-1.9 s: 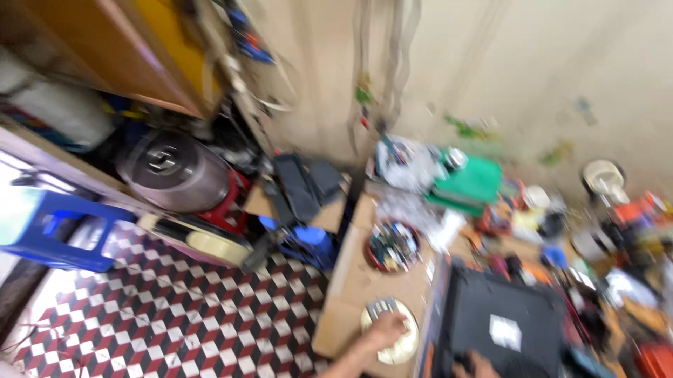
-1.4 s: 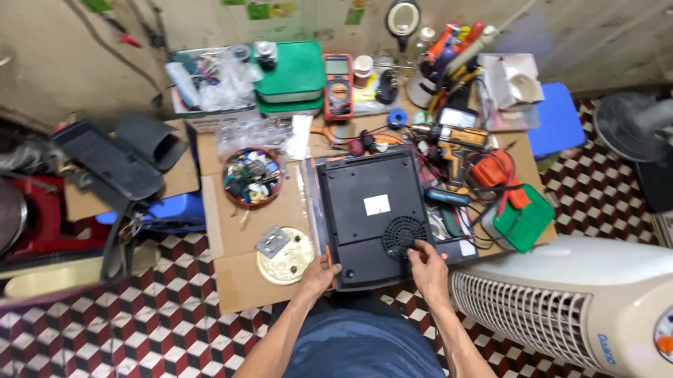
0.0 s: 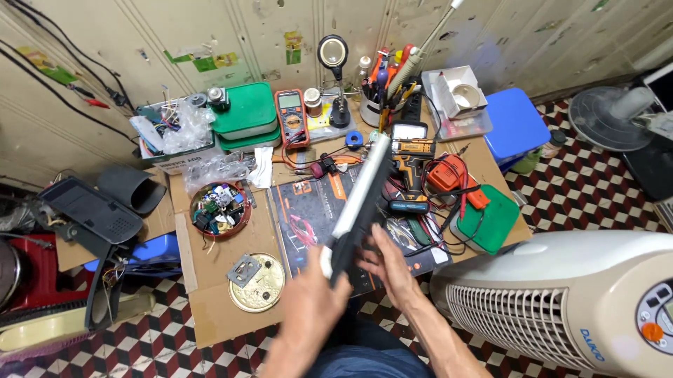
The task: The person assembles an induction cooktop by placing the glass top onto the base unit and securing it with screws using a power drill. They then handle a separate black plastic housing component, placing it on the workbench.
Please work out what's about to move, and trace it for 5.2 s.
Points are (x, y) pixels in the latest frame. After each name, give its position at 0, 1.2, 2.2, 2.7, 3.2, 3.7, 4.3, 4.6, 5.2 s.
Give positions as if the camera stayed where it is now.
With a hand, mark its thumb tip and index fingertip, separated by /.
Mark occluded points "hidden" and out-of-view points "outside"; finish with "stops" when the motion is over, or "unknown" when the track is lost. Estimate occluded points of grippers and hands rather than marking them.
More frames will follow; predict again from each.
black and white induction cooktop: (357, 210) (365, 270) (445, 233) (621, 133) (551, 111) (516, 112) (507, 120) (523, 123) (523, 123)
left hand: (345, 277)/(324, 249) (320, 276)/(319, 280) (399, 209)/(395, 203) (494, 131)/(478, 133) (481, 146)/(472, 121) (492, 147)/(471, 119) (494, 143)/(477, 111) (489, 149)/(491, 125) (360, 213)/(358, 214)
right hand: (375, 232)/(363, 232) (421, 264)/(411, 271) (491, 274)/(469, 271) (646, 165)/(630, 168) (568, 127)/(557, 143) (528, 132)/(515, 148) (521, 156)/(515, 161) (546, 152)/(542, 154) (382, 199)/(379, 175)

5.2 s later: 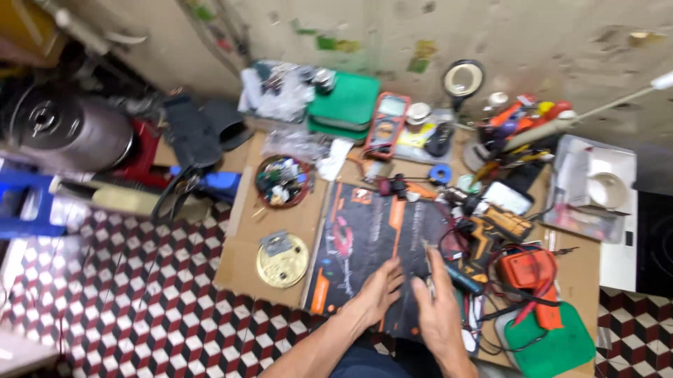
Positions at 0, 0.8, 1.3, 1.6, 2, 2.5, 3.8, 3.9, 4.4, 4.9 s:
small green-lidded plastic box: (547, 339) (547, 339) (547, 339) (547, 339) (559, 348) outside (363, 263) (365, 264) (378, 264) (378, 264)
orange handheld tester with leads: (532, 279) (532, 279) (532, 279) (532, 279) (532, 279) (532, 279) (532, 279) (532, 279) (541, 289) (631, 340)
left hand: (395, 264)/(396, 258) (283, 278)/(290, 283) (313, 282)/(309, 278) (384, 310)/(383, 301) (501, 360)/(494, 346) (547, 377)/(519, 332) (350, 262)/(354, 260) (352, 268)/(353, 284) (417, 312)/(415, 315) (451, 321)/(445, 324)
right hand: (417, 280)/(432, 250) (393, 330)/(408, 313) (437, 345)/(449, 339) outside (551, 373)/outside outside (460, 316)/(467, 309) (523, 337)/(524, 331) (543, 330)/(547, 327) outside/(619, 370)

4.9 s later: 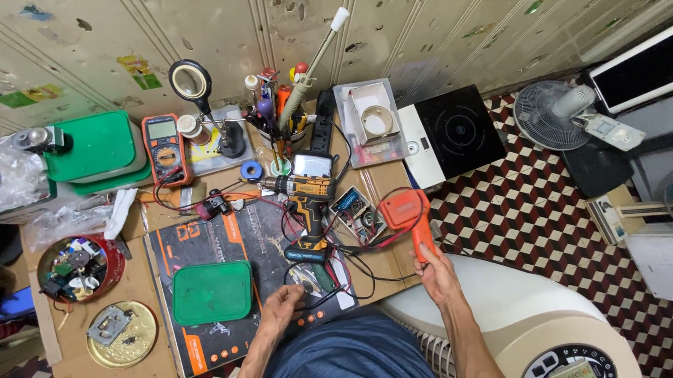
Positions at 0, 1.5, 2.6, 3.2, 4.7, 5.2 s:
orange handheld tester with leads: (410, 218) (425, 204) stops
orange and black cordless drill: (309, 206) (317, 188) (390, 201) (331, 204) stops
left hand: (300, 287)/(304, 291) (289, 294)/(295, 296) (275, 289)/(281, 289) (211, 246)/(238, 223) outside outside
right hand: (421, 247)/(417, 243) (308, 220)/(328, 207) (374, 223)/(392, 215) (228, 256)/(219, 235) (142, 342)/(141, 320) unknown

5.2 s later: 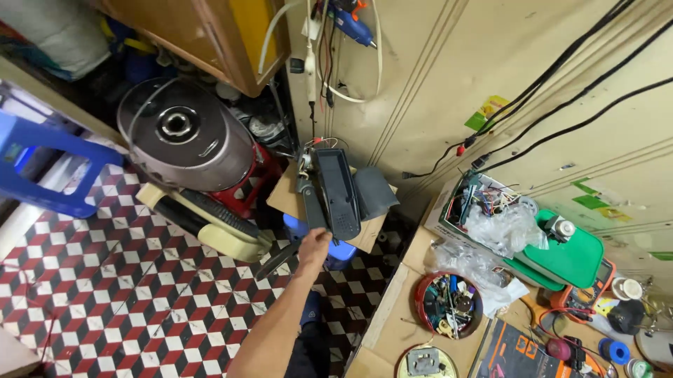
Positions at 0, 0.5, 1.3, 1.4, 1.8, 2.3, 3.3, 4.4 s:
long black plastic cover with vent holes: (338, 193) (338, 193) (344, 191) (340, 190) (337, 207) (355, 268) outside outside
fan motor on dark grey neck: (310, 202) (311, 194) (312, 193) (310, 193) (300, 201) (284, 224) outside outside
left hand: (327, 232)/(322, 229) (325, 197)/(309, 195) (323, 194)/(313, 193) (322, 194)/(313, 194) (312, 202)/(304, 202) (298, 225)/(290, 226) outside outside

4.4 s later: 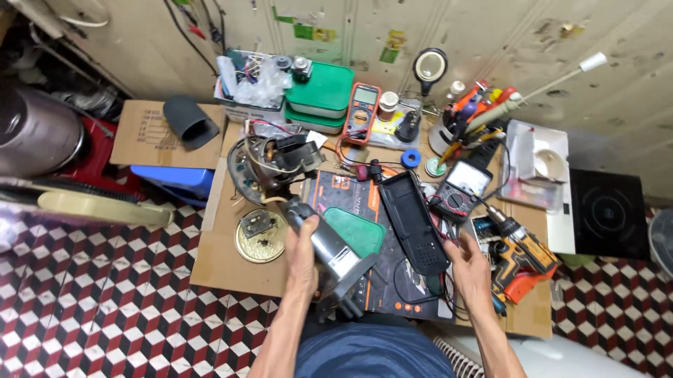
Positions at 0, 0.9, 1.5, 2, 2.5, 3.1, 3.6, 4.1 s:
long black plastic cover with vent holes: (412, 224) (397, 205) stops
fan motor on dark grey neck: (300, 215) (350, 206) (376, 227) (365, 234) (361, 239) (350, 236) (351, 235) (347, 232)
left hand: (314, 220)/(315, 215) (377, 243)/(348, 220) (294, 195)/(293, 169) (330, 239)/(304, 200) (336, 240)/(308, 212) (327, 240)/(295, 212) (334, 237)/(295, 205) (321, 243)/(276, 212)
right hand: (446, 247)/(455, 236) (335, 231)/(345, 205) (365, 252)/(382, 228) (361, 255)/(374, 237) (361, 256)/(371, 240) (355, 248)/(360, 231) (351, 247)/(354, 222) (351, 221)/(356, 194)

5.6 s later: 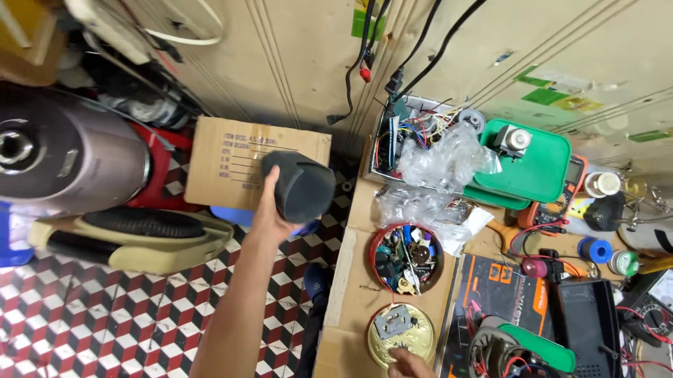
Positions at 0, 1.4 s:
dark grey plastic motor cap: (301, 187) outside
left hand: (276, 169)/(299, 174) (345, 340)/(399, 316)
right hand: (394, 372)/(394, 354) outside

